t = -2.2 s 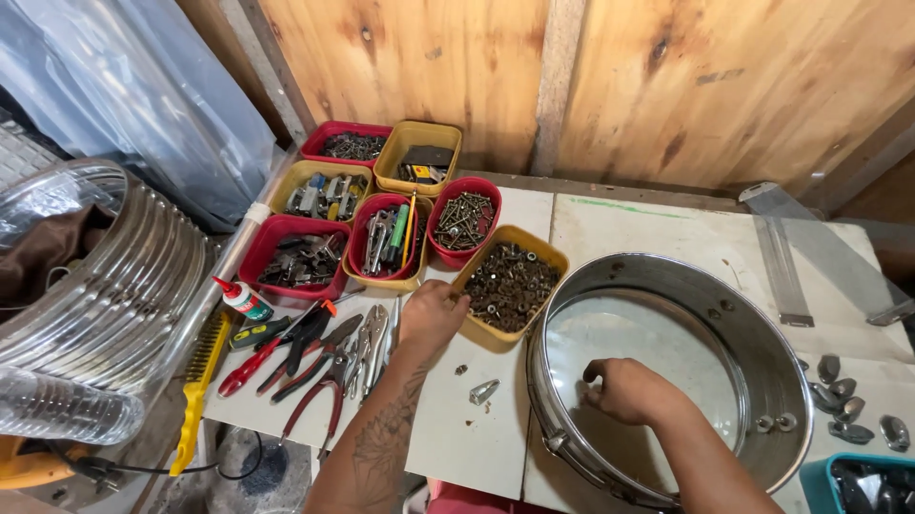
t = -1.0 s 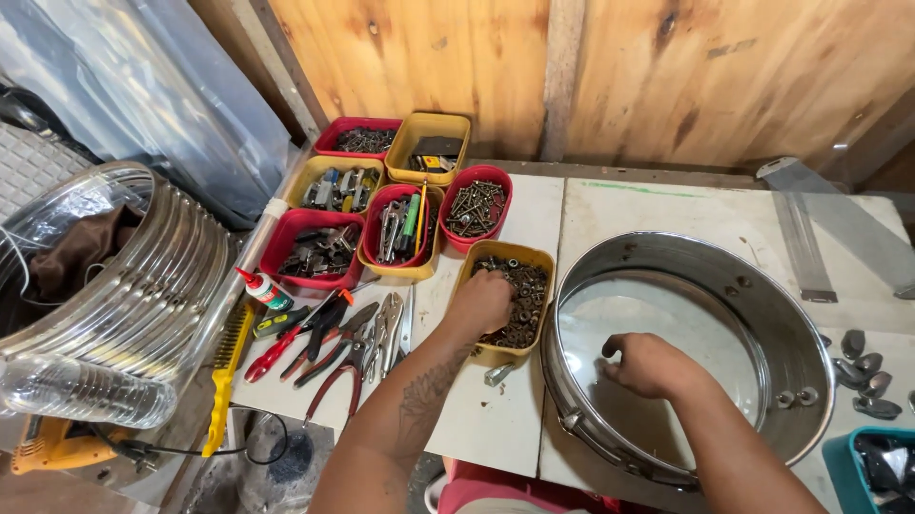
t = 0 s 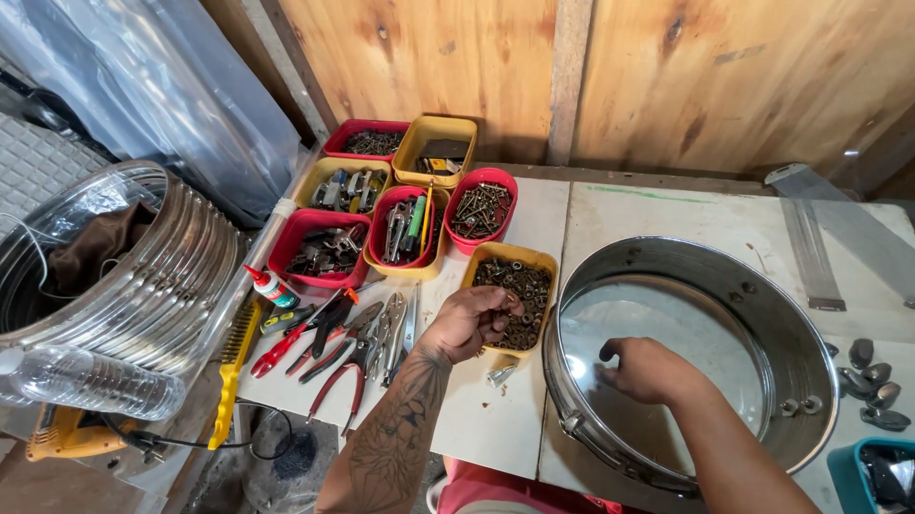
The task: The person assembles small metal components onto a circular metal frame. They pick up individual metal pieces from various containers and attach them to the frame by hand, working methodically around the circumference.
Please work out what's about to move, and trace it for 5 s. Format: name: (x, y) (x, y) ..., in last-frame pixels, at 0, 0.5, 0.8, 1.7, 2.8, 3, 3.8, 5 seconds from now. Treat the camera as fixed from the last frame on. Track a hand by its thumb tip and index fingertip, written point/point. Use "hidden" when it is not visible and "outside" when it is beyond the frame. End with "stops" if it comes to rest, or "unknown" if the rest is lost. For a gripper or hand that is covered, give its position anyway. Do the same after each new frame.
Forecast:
chrome drum lug: (500, 374) (500, 374) (503, 373) (514, 369) (530, 356) (530, 356) (446, 341) hidden
small screw: hidden hidden (570, 317) (567, 339) (567, 339) (567, 339) (571, 337) (589, 316)
left hand: (504, 293)/(511, 301) (557, 308)/(554, 309) (575, 323)/(571, 323) (521, 382)/(515, 361) (560, 361)/(555, 331) (564, 362)/(559, 332) (450, 316)/(450, 310) (500, 316)/(502, 307)
right hand: (607, 369)/(609, 357) (581, 331)/(574, 307) (577, 334)/(570, 317) (572, 349)/(575, 337) (574, 350)/(577, 335) (576, 346)/(579, 331) (577, 340)/(578, 331) (593, 329)/(600, 317)

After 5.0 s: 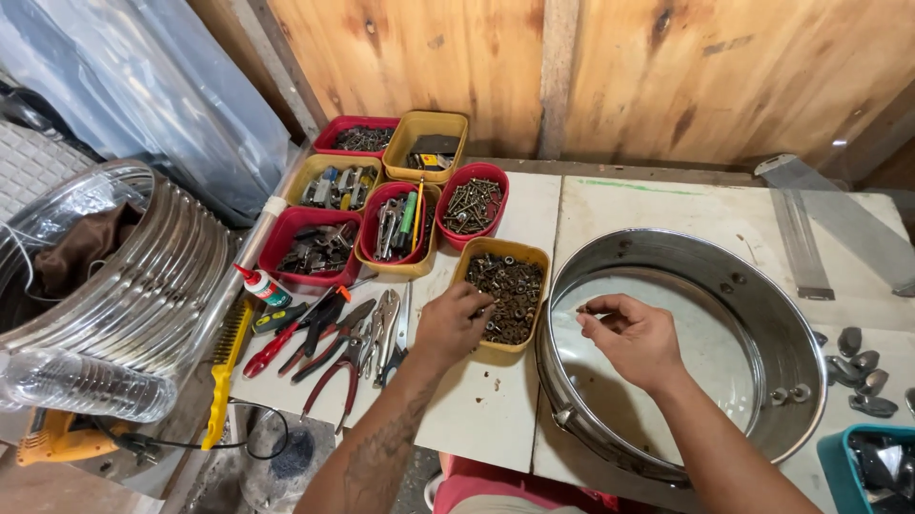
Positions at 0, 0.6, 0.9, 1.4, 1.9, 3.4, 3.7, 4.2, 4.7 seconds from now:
chrome drum lug: hidden (507, 336) (518, 339) (506, 323) (596, 318) (617, 310) (618, 313) (601, 305) (607, 310)
small screw: (580, 310) (577, 315) (579, 318) (574, 318) (606, 305) hidden hidden hidden hidden
left hand: (492, 312)/(494, 302) (528, 317)/(532, 312) (541, 320)/(541, 315) (531, 321)/(528, 313) (609, 316)/(590, 310) (635, 313)/(622, 305) (634, 314)/(623, 306) (623, 297)/(616, 296) (627, 303)/(618, 301)
right hand: (584, 322)/(591, 311) (577, 326)/(585, 313) (584, 325)/(582, 315) (583, 328)/(578, 313) (614, 299)/(601, 312) (642, 294)/(643, 292) (666, 409)/(672, 394) (653, 450)/(655, 437) (627, 445)/(624, 438)

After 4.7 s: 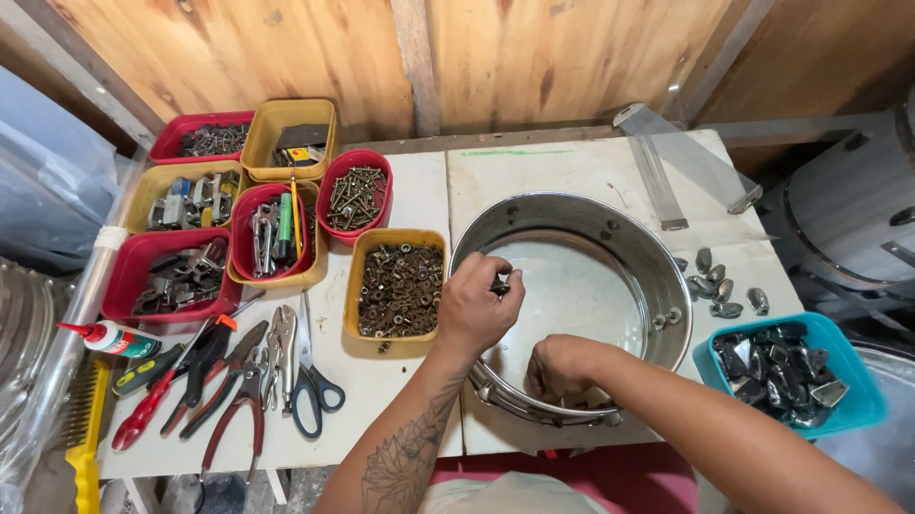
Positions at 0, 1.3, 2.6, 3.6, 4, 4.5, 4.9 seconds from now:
chrome drum lug: (500, 283) (447, 293) (448, 294) (506, 286) (503, 282) (522, 245) (532, 252)
left hand: (517, 271)/(509, 271) (467, 288)/(448, 317) (468, 297)/(450, 315) (525, 274)/(508, 273) (523, 270)/(509, 272) (519, 251)/(523, 237) (525, 255)/(529, 245)
right hand: (545, 400)/(542, 395) (615, 413)/(622, 402) (607, 410)/(622, 405) (546, 232)/(557, 233) (541, 229)/(553, 229) (552, 247)/(557, 243) (549, 260)/(556, 252)

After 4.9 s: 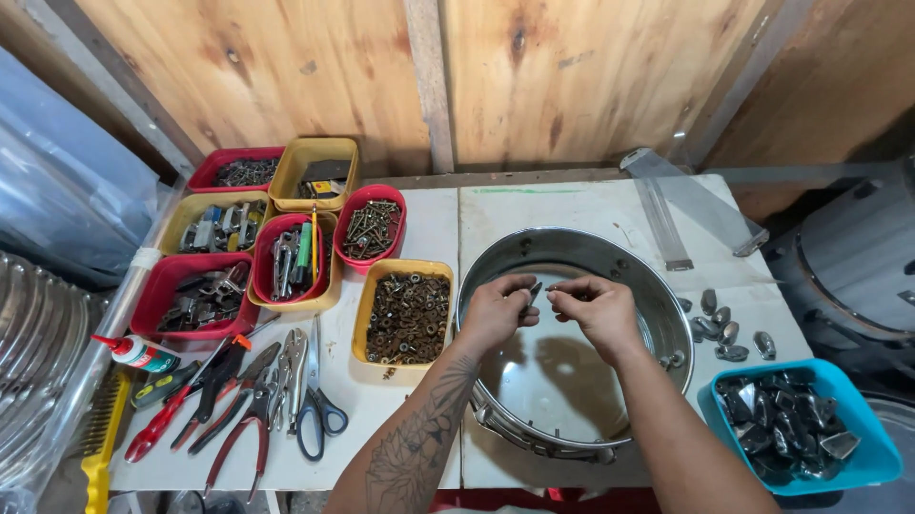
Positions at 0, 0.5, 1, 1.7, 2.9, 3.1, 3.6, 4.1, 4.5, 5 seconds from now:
small screw: (549, 293) (549, 291) (570, 287) hidden hidden hidden hidden hidden hidden hidden
right hand: (550, 296)/(558, 289) (550, 295)/(554, 286) (571, 291)/(574, 286) (599, 381)/(606, 361) (617, 367)/(627, 347) (626, 356)/(630, 344) (633, 344)/(631, 344) stops

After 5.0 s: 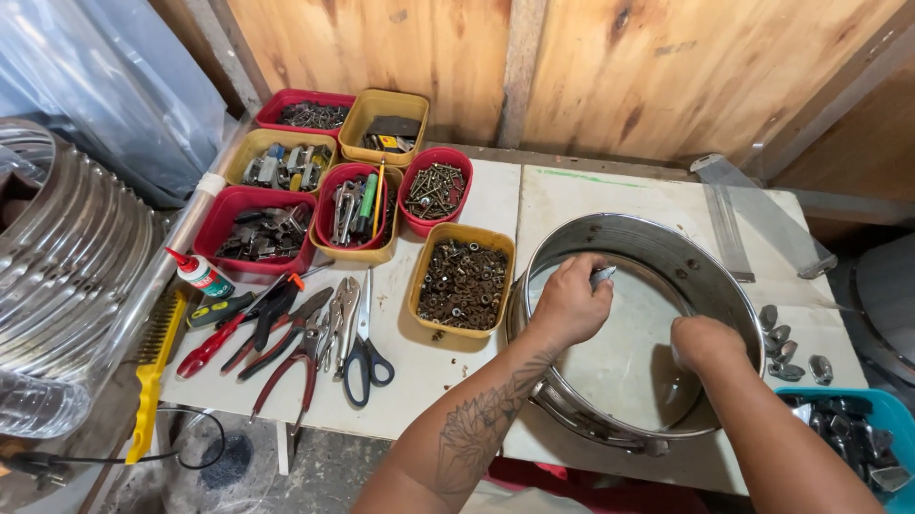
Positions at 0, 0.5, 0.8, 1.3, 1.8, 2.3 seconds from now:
small metal washer: hidden hidden hidden hidden (454, 271) (521, 282)
left hand: (608, 285)/(603, 265) (596, 269)/(596, 248) (494, 231)/(494, 235) (496, 275)/(488, 264) (492, 271)/(494, 258) (524, 290)/(528, 266)
right hand: (692, 348)/(686, 344) (688, 353)/(686, 347) (658, 316)/(661, 321) (618, 253)/(611, 252) (540, 278)/(534, 268) (530, 287)/(522, 285)

